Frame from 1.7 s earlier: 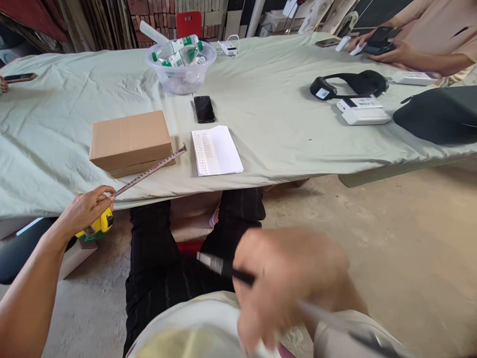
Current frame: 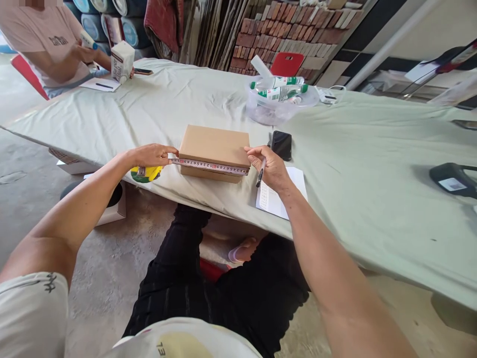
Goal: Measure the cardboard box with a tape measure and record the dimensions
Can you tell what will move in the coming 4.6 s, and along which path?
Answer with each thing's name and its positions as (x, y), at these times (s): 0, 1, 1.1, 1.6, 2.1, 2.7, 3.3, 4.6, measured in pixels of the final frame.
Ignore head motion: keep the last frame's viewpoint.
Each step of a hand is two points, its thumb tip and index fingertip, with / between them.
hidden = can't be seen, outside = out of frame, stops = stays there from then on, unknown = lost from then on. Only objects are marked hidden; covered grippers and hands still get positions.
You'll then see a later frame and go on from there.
yellow and green tape measure: (146, 172) (168, 232) (171, 235) (197, 251) (211, 242) (211, 237) (213, 237) (249, 221)
black and clear pen: (262, 170) (252, 173) (253, 174) (265, 159) (266, 152) (264, 153) (263, 153) (322, 207)
left hand: (170, 163)/(178, 156) (183, 207)/(182, 212) (186, 209)/(185, 214) (209, 218)/(206, 225) (219, 211)/(216, 217) (214, 209)/(215, 215) (216, 209)/(216, 214) (260, 201)/(255, 205)
right hand: (246, 157)/(249, 157) (239, 168)/(236, 160) (240, 166)/(238, 158) (251, 147)/(249, 144) (252, 138)/(250, 135) (252, 138)/(251, 135) (251, 140)/(250, 135) (293, 197)/(288, 200)

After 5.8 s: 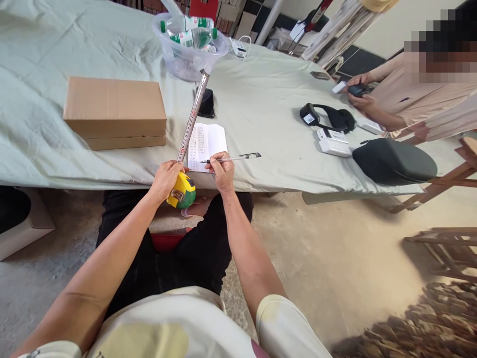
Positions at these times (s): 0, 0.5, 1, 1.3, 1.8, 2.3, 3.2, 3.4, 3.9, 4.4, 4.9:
yellow and green tape measure: (182, 191) (181, 192) (181, 189) (189, 185) stops
black and clear pen: (230, 158) (229, 147) (227, 149) (228, 150) (224, 151) stops
left hand: (183, 168)/(184, 173) (183, 168)/(184, 173) (186, 166)/(185, 170) (197, 164)/(195, 165) stops
right hand: (212, 157)/(213, 160) (210, 143)/(211, 146) (209, 150)/(210, 153) (210, 151)/(210, 154) (208, 152)/(207, 155) (207, 152)/(207, 155) (208, 152)/(208, 155) stops

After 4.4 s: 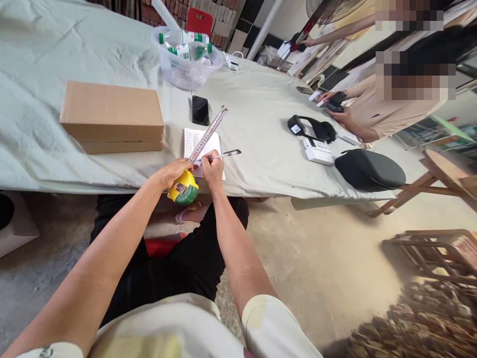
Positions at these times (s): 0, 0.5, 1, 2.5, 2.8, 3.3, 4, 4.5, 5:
yellow and green tape measure: (183, 188) (183, 188) (183, 188) (174, 202) (160, 215) (158, 189) (153, 191) (157, 203) (157, 206)
black and clear pen: (219, 156) (219, 157) (221, 156) (234, 159) (232, 162) (219, 169) (166, 124) (166, 139) (165, 135)
left hand: (193, 170)/(192, 169) (193, 170)/(192, 168) (193, 170)/(192, 169) (184, 177)/(181, 182) (161, 186)/(159, 191) (148, 161)/(150, 158) (145, 164)/(148, 160) (147, 172)/(150, 169) (147, 175)/(147, 174)
right hand: (204, 158)/(205, 161) (206, 158)/(207, 161) (207, 158)/(207, 161) (217, 153)/(217, 157) (216, 155)/(216, 157) (214, 151)/(211, 148) (149, 119)/(155, 108) (150, 128)/(157, 114) (150, 123)/(157, 115)

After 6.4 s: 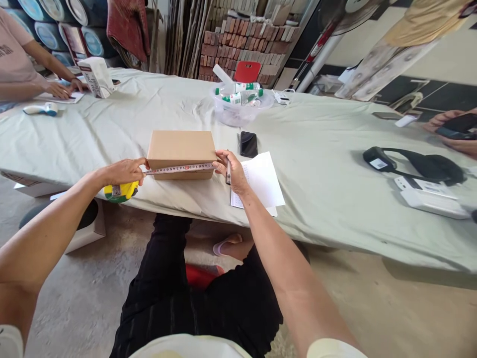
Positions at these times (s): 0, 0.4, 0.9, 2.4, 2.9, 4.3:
yellow and green tape measure: (120, 190) (120, 186) (121, 192) (185, 258) (185, 264) (187, 261)
left hand: (143, 180)/(148, 174) (141, 175)/(146, 175) (143, 182)/(146, 182) (189, 225)/(188, 228) (188, 228)/(187, 231) (192, 225)/(190, 227)
right hand: (213, 162)/(216, 155) (212, 166)/(215, 156) (215, 161)/(213, 156) (211, 162)/(209, 156) (204, 168)/(206, 155) (205, 170)/(206, 155)

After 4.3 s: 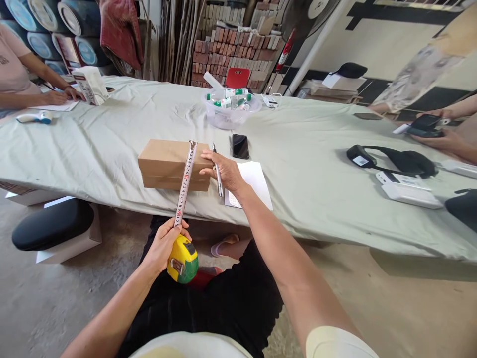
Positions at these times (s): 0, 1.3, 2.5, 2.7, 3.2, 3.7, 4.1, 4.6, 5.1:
yellow and green tape measure: (183, 260) (195, 244) (202, 238) (202, 237) (202, 238) (187, 238) (201, 222) (219, 216) (221, 217)
black and clear pen: (218, 171) (216, 151) (215, 152) (216, 153) (215, 153) (209, 168) (263, 181) (270, 191) (263, 193)
brown cardboard box: (174, 164) (176, 157) (175, 158) (176, 159) (175, 158) (175, 153) stops
left hand: (186, 224)/(185, 227) (189, 220)/(193, 218) (190, 219)/(191, 216) (190, 218)/(191, 216) (191, 219)/(191, 219) (184, 213)/(181, 214) (206, 195)/(201, 195) (231, 196)/(229, 193) (228, 196)/(227, 195)
right hand: (198, 171)/(198, 157) (197, 146)/(199, 144) (196, 147)/(198, 145) (197, 148)/(199, 145) (197, 148)/(199, 145) (195, 168)/(196, 149) (254, 163)/(247, 160) (249, 184)/(245, 186) (244, 191)/(244, 194)

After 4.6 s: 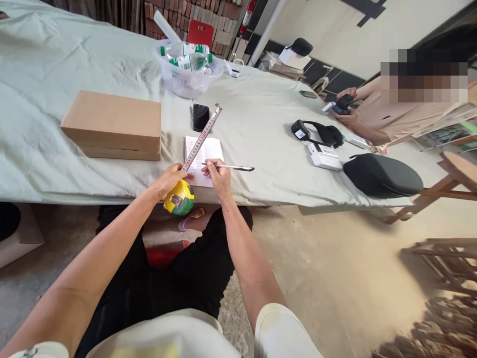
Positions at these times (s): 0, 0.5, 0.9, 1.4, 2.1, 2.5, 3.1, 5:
right hand: (208, 161)/(205, 163) (203, 169)/(204, 171) (204, 169)/(204, 172) (204, 169)/(203, 172) (204, 169)/(204, 173) (203, 169)/(203, 173) (206, 169)/(205, 173) (209, 168)/(208, 172)

